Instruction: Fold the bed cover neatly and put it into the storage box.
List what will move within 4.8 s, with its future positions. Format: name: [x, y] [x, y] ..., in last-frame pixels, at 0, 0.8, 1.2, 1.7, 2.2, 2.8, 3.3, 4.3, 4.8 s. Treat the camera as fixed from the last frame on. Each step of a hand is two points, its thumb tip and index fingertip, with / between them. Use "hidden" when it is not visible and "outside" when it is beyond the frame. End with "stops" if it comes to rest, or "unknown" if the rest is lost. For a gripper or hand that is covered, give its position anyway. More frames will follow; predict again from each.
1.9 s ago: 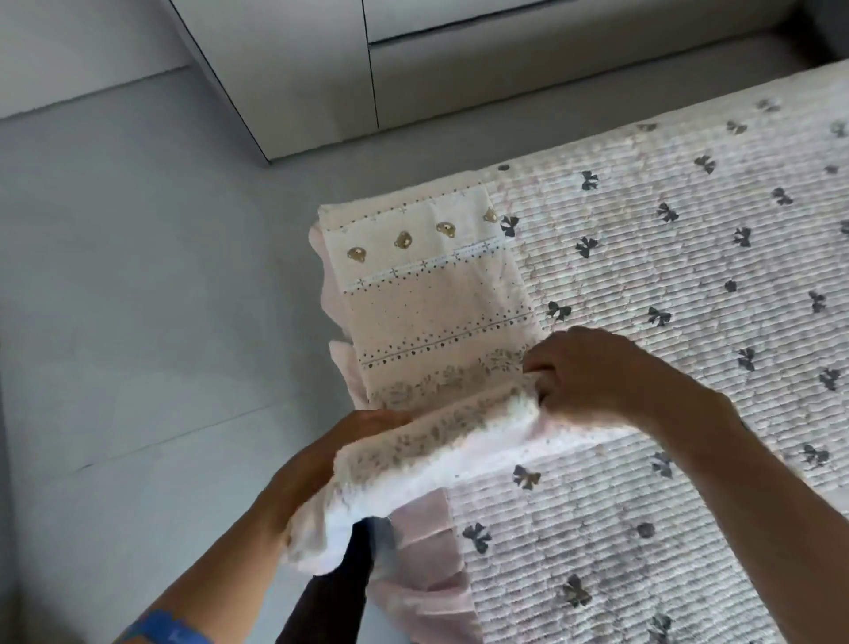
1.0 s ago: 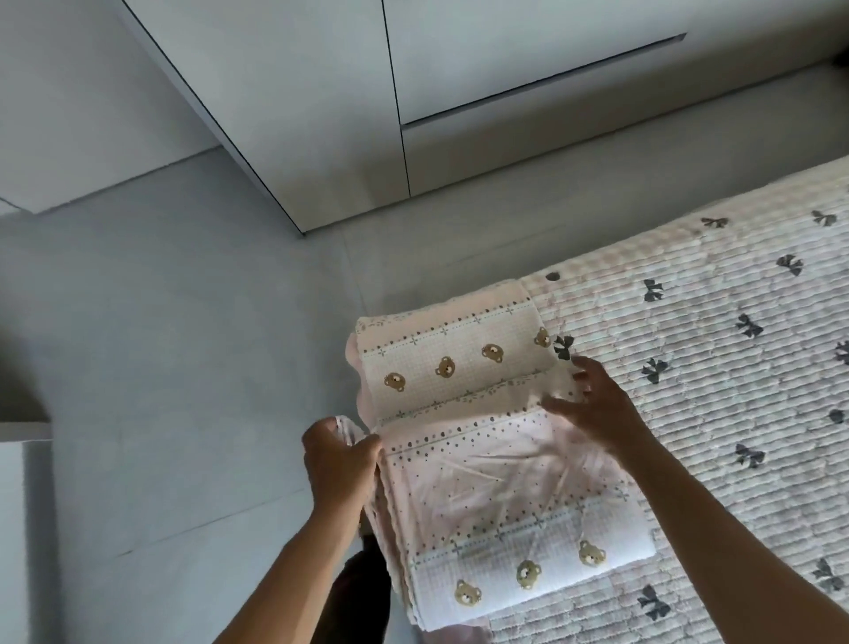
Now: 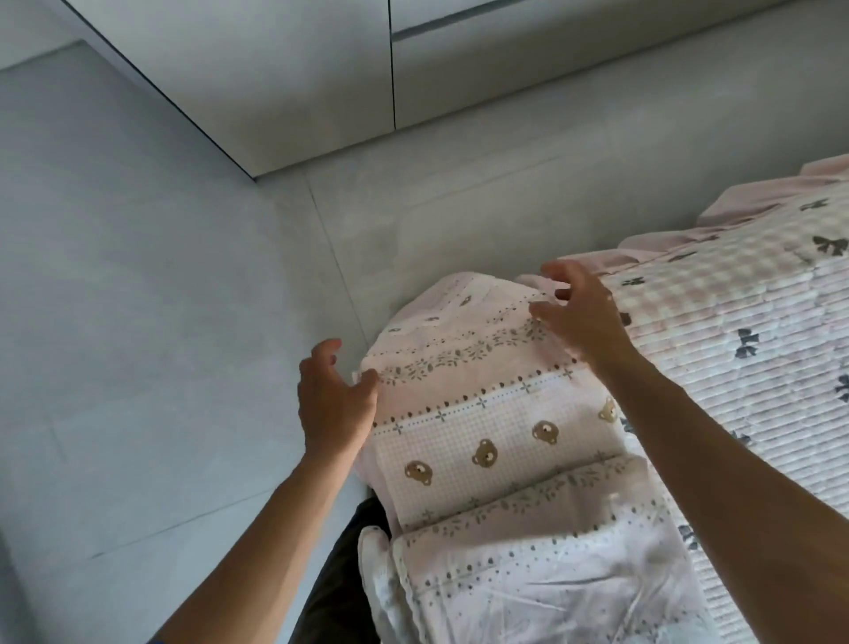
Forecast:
pink and white bear-print bed cover: [511, 485] [544, 549] [528, 555] outside outside outside outside outside outside
left hand: [374, 369]/[343, 346] outside outside outside outside outside outside outside outside
right hand: [529, 308]/[539, 275] outside/[644, 588] [644, 611]/[640, 603] outside outside outside outside/[695, 641] outside outside

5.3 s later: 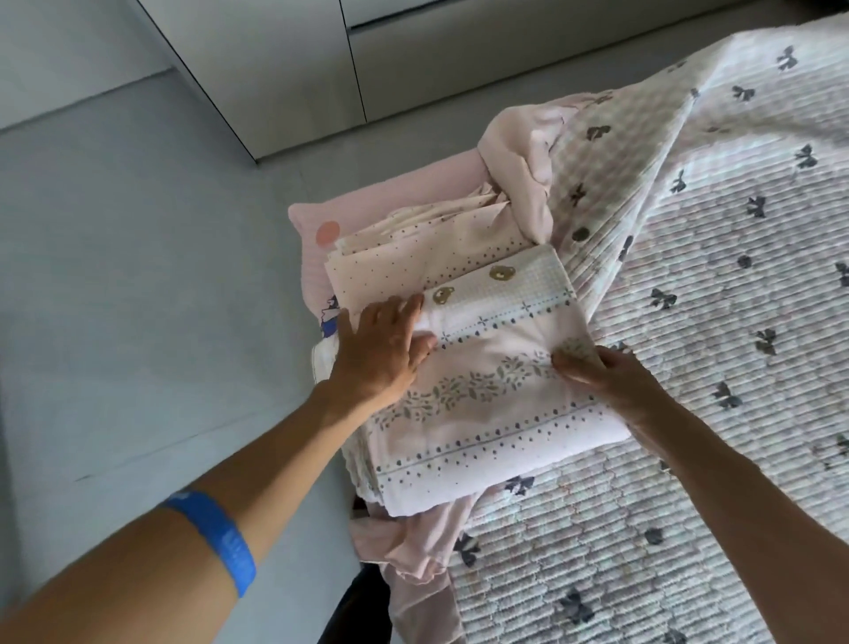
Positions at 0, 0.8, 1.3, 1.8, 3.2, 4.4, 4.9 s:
pink and white bear-print bed cover: [471, 365] [658, 592] outside outside outside outside outside
left hand: [431, 339]/[416, 302] outside outside outside outside outside outside
right hand: [556, 366]/[556, 370] outside outside outside outside outside outside

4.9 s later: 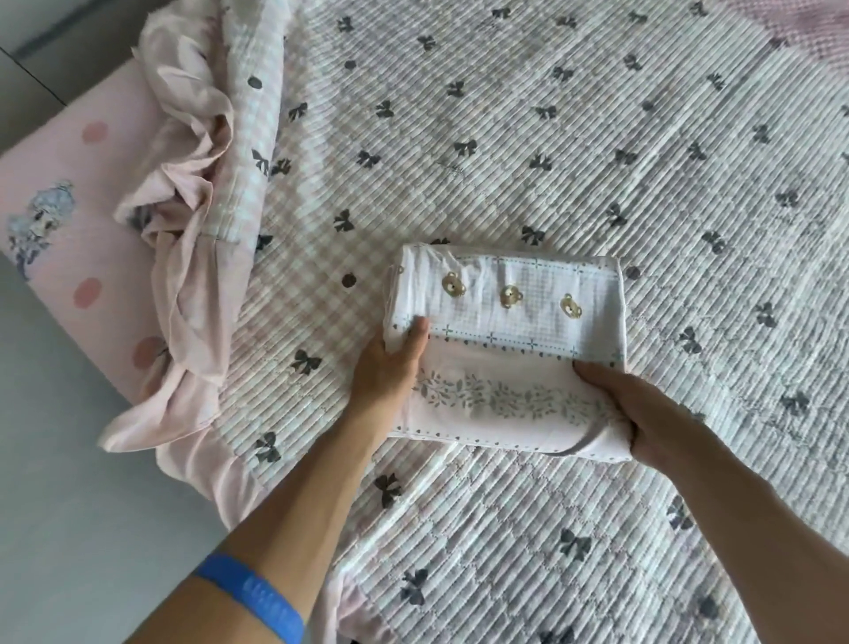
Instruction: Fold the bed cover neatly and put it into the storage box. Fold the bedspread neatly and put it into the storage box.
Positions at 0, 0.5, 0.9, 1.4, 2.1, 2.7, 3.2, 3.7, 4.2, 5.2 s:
pink and white bear-print bed cover: [511, 355] [415, 539] outside outside outside outside outside outside outside hidden
left hand: [426, 315]/[423, 351] [280, 546]/[302, 556] outside outside outside outside outside outside unknown
right hand: [571, 373]/[564, 383] [483, 545]/[482, 524] outside outside outside outside outside outside unknown

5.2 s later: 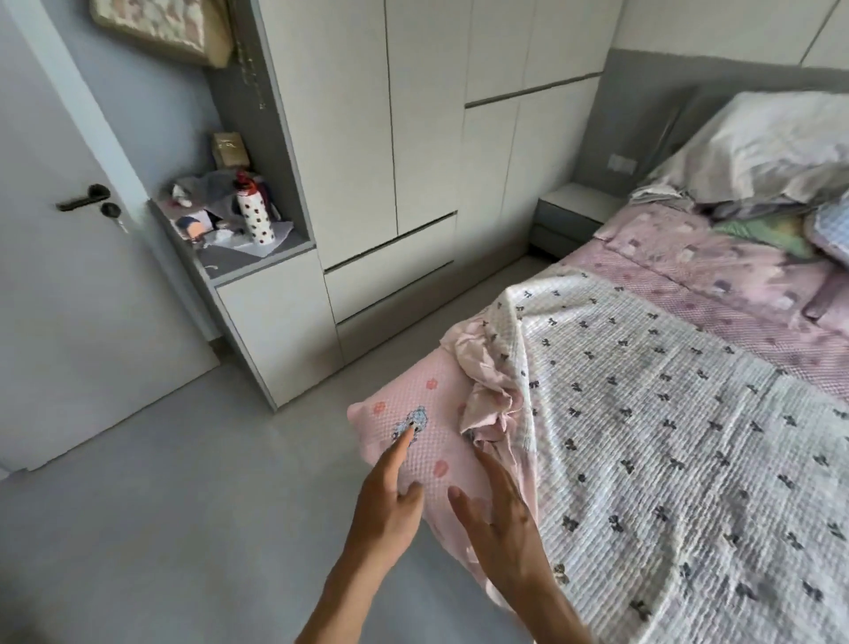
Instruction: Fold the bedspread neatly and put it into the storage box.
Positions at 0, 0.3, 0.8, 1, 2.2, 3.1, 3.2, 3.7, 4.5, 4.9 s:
bow-print quilted bedspread with pink ruffles: [677, 465] [677, 465] [677, 465] [677, 465] [590, 423] [544, 395] [560, 392] [560, 392] [594, 360] [584, 337]
left hand: [416, 487]/[417, 426] [428, 395]/[437, 353] [444, 307]/[462, 274] [439, 297]/[464, 276] [477, 387]/[508, 390] [441, 345]/[456, 355] [437, 344]/[457, 356] [496, 313]/[512, 317] [573, 281]/[579, 275] [552, 277]/[546, 268]
right hand: [453, 492]/[477, 451] [451, 397]/[477, 383] [456, 289]/[489, 286] [458, 294]/[490, 303] [469, 397]/[502, 403] [433, 368]/[450, 374] [420, 371]/[432, 375] [485, 320]/[501, 321] [540, 311]/[564, 312] [576, 285]/[582, 299]

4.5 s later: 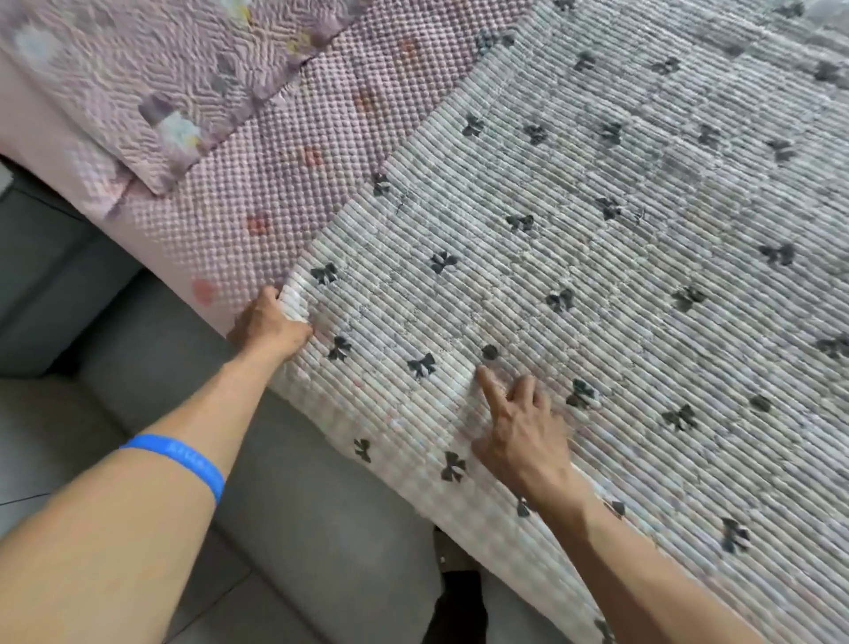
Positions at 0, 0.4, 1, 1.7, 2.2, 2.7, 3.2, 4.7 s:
bow-print quilted bedspread with pink ruffles: [610, 292] [702, 328] outside outside outside [689, 227] stops
left hand: [314, 320]/[285, 302] [456, 433]/[426, 467] outside outside outside outside unknown
right hand: [490, 434]/[484, 362] [537, 344]/[545, 318] outside outside outside outside unknown

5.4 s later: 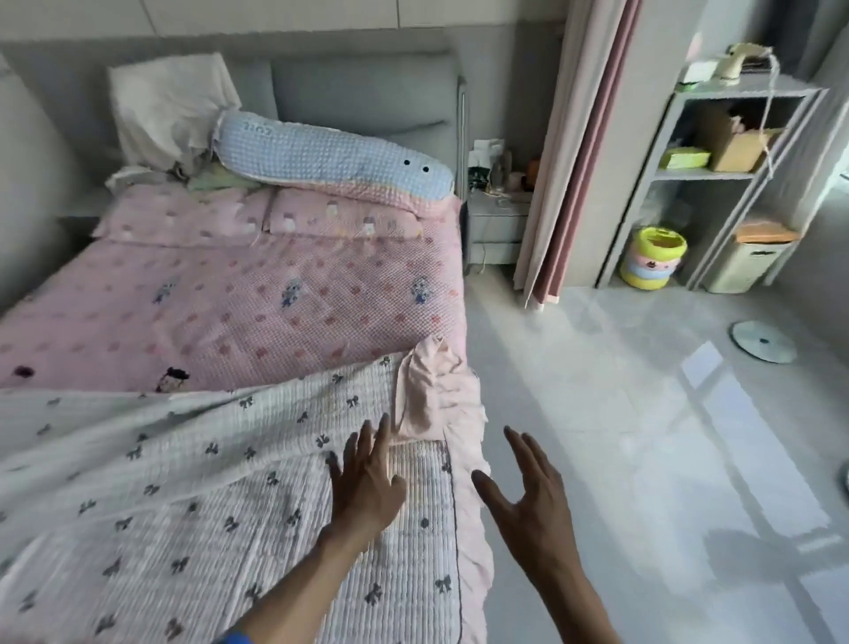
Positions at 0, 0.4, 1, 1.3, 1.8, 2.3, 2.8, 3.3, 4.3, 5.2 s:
bow-print quilted bedspread with pink ruffles: [225, 491] [225, 491] [225, 491] [327, 467] [311, 469] [295, 511] [318, 511] [335, 497] [333, 502] [314, 572]
left hand: [393, 463]/[376, 408] [397, 457]/[360, 417] [416, 464]/[394, 467] [418, 480]/[402, 477] [355, 536]/[365, 517] outside/[387, 637] [434, 622]/[438, 633] [466, 616]/[476, 630] [399, 490]/[400, 494] [402, 589]/[392, 593]
right hand: [471, 473]/[498, 422] [456, 432]/[448, 396] [431, 430]/[401, 417] [435, 429]/[419, 424] [426, 517]/[426, 531] [456, 634]/[448, 632] [479, 481]/[442, 470] [436, 421]/[443, 418] [451, 492]/[426, 488] [400, 577]/[393, 569]

